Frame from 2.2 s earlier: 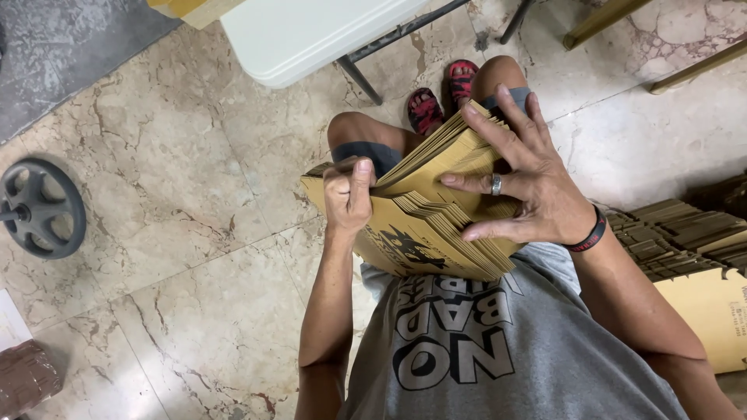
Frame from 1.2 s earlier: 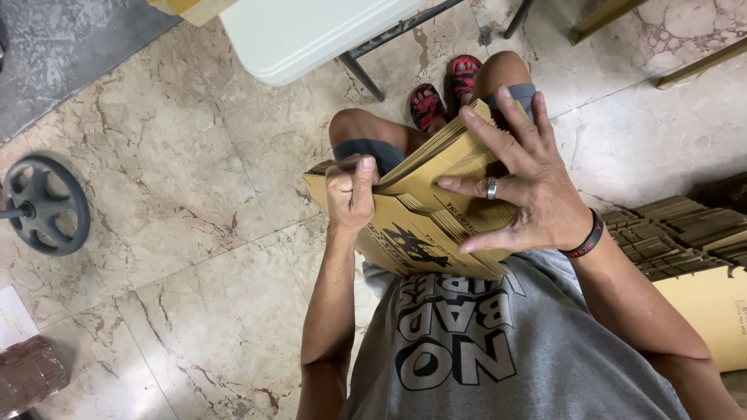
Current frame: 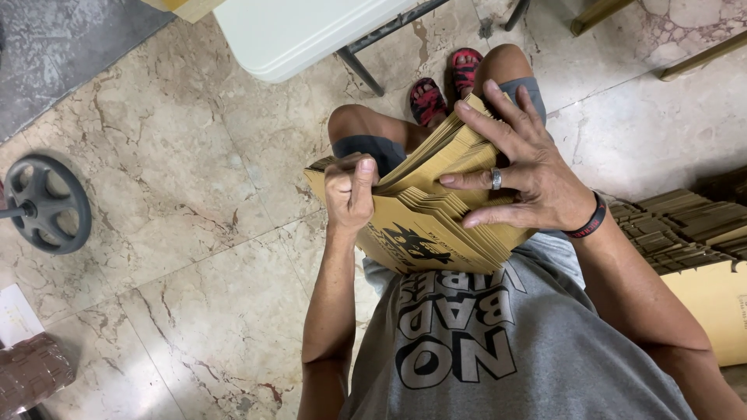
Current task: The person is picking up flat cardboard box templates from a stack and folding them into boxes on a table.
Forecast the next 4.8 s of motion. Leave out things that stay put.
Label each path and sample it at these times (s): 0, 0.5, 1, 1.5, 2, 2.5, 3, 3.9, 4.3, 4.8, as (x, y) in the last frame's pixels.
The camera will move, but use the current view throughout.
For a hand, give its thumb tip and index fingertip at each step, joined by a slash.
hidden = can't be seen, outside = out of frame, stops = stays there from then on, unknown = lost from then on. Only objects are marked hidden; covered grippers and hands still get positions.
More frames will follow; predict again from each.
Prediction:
bundle of printed cardboard box templates: (420, 208) (430, 195) (464, 180) (468, 178) (467, 179) (466, 177) (493, 177) (407, 220) (407, 220) (382, 212)
thin bunch of printed cardboard box templates: (712, 310) (712, 310) (712, 310) (741, 312) (746, 313) outside (736, 274) (572, 130) (477, 161) (438, 182)
left hand: (367, 160)/(363, 196) (385, 124)/(381, 169) (511, 93)/(473, 130) (516, 92)/(477, 131) (519, 93)/(478, 130) (509, 85)/(480, 123) (555, 115)/(546, 74) (523, 128)/(516, 109) (345, 166)/(351, 164) (325, 175)/(317, 168)
right hand: (461, 222)/(444, 180) (476, 174)/(465, 149) (658, 213)/(667, 218) (652, 271)/(676, 305) (658, 276)/(674, 306) outside unknown

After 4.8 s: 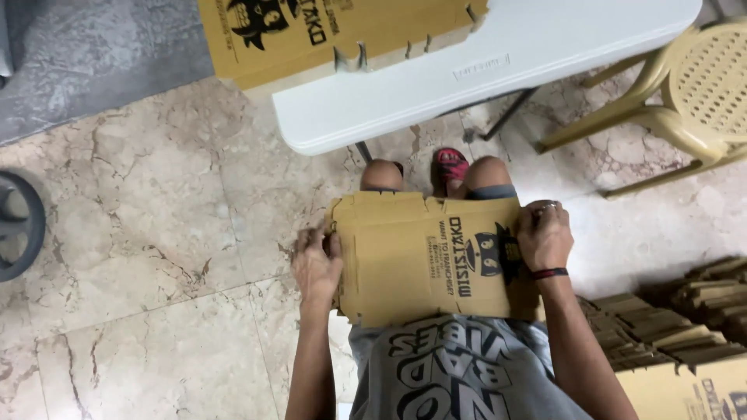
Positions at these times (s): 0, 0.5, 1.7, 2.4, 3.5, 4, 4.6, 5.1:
bundle of printed cardboard box templates: (434, 264) (465, 255) hidden hidden outside outside outside outside
left hand: (336, 233)/(328, 226) (372, 232)/(358, 215) (252, 81)/(199, 33) (250, 94)/(201, 63) (249, 109)/(193, 80) (247, 108)/(206, 82) outside outside
right hand: (527, 211)/(533, 213) (520, 233)/(534, 216) outside outside outside outside outside outside

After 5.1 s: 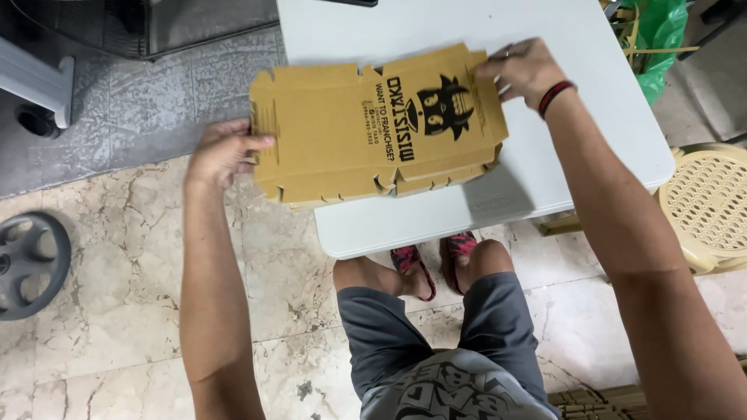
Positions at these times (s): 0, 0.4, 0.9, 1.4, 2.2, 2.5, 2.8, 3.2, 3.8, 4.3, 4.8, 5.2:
bundle of printed cardboard box templates: (379, 124) (380, 125) (379, 124) (375, 126) (374, 120) (374, 131) (375, 133) (375, 132) (373, 132) (319, 96) (319, 96) hidden
left hand: (271, 141)/(265, 122) (278, 143)/(255, 123) (286, 131)/(274, 136) (232, 112)/(247, 119) (270, 92)/(259, 113) (274, 173)/(273, 167) (280, 179)/(281, 174) (278, 191)/(278, 179) (302, 215)/(269, 175) (325, 349)/(328, 331) (344, 333)/(353, 335) (343, 340)/(331, 330)
right hand: (474, 69)/(483, 70) (480, 70)/(488, 86) (455, 79)/(486, 98) (476, 67)/(484, 88) (467, 51)/(485, 77) (492, 107)/(496, 132) (489, 107)/(488, 130) (489, 111)/(488, 137) (475, 111)/(497, 120) (618, 329)/(610, 334) outside outside

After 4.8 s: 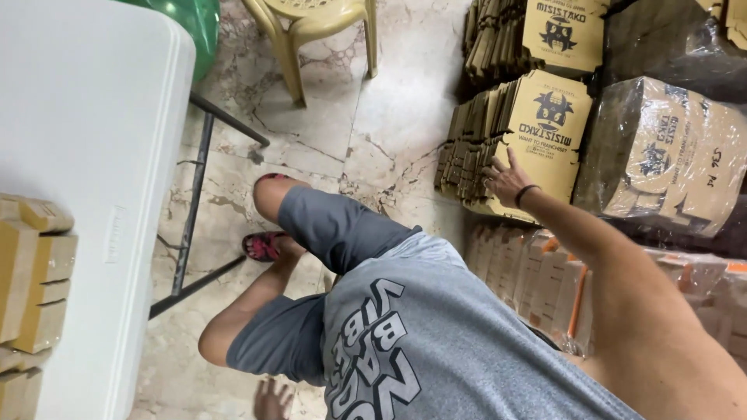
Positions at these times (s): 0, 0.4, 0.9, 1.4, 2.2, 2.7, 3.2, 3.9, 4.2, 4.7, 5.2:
bundle of printed cardboard box templates: (540, 142) (540, 142) (540, 142) (537, 135) (541, 134) (542, 135) (543, 135) (546, 134) (554, 135) (532, 153) (308, 331)
left hand: (272, 379)/(281, 367) (272, 388)/(262, 390) (285, 387)/(276, 388) (289, 382)/(281, 383) (293, 380)/(286, 383) (292, 380)/(285, 384) (292, 380)/(285, 383) (294, 380)/(286, 383) (283, 385)/(275, 386) (356, 259)/(313, 200) (293, 359)/(277, 343)
right hand: (498, 196)/(484, 182) (509, 192)/(488, 183) (507, 187)/(493, 182) (506, 186)/(487, 177) (519, 187)/(502, 178) (518, 189)/(498, 173) (517, 189)/(496, 171) (522, 182)/(499, 171) (544, 175)/(543, 169) (508, 156)/(519, 140) (291, 309)/(291, 277)

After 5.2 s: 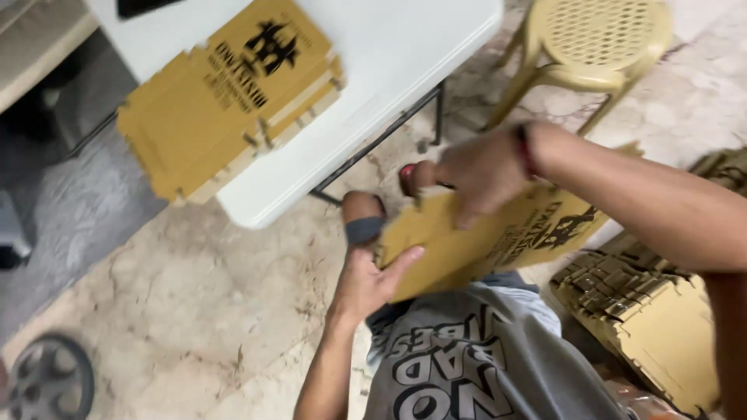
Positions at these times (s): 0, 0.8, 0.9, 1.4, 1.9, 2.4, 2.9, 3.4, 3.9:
bundle of printed cardboard box templates: (496, 231) (407, 260) (399, 251) (402, 235) (408, 258) (405, 241) (377, 267) (396, 274) (401, 282)
left hand: (429, 260)/(420, 243) (330, 268)/(322, 264) (327, 273)/(317, 269) (323, 283)/(287, 256) (338, 296)/(306, 266) (351, 283)/(328, 272) (325, 289)/(313, 295) (330, 279)/(335, 277) (337, 304)/(339, 298)
right hand: (452, 226)/(462, 209) (456, 206)/(470, 204) (454, 200)/(466, 202) (492, 218)/(500, 174) (490, 227)/(493, 191) (491, 224)/(493, 203) (430, 228)/(434, 206) (371, 224)/(400, 218) (385, 221)/(418, 223)

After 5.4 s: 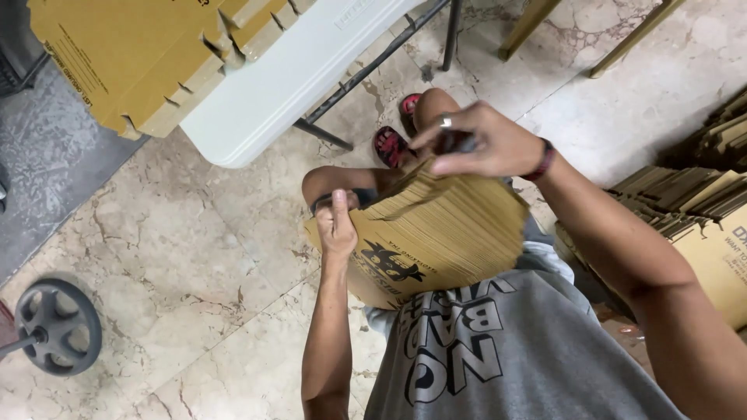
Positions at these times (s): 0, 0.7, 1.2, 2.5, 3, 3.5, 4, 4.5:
bundle of printed cardboard box templates: (420, 239) (423, 258) (423, 256) (417, 248) (415, 249) (414, 247) (411, 250) (405, 248)
left hand: (333, 189)/(356, 223) (308, 226)/(339, 253) (311, 228)/(341, 253) (315, 226)/(343, 253) (314, 226)/(341, 252) (314, 226)/(342, 252) (316, 223)/(343, 250) (318, 222)/(344, 249)
right hand: (442, 183)/(439, 172) (469, 248)/(480, 251) (471, 242)/(485, 243) (450, 226)/(411, 189) (452, 250)/(424, 224) (446, 223)/(414, 206) (445, 257)/(419, 226) (442, 235)/(413, 221)

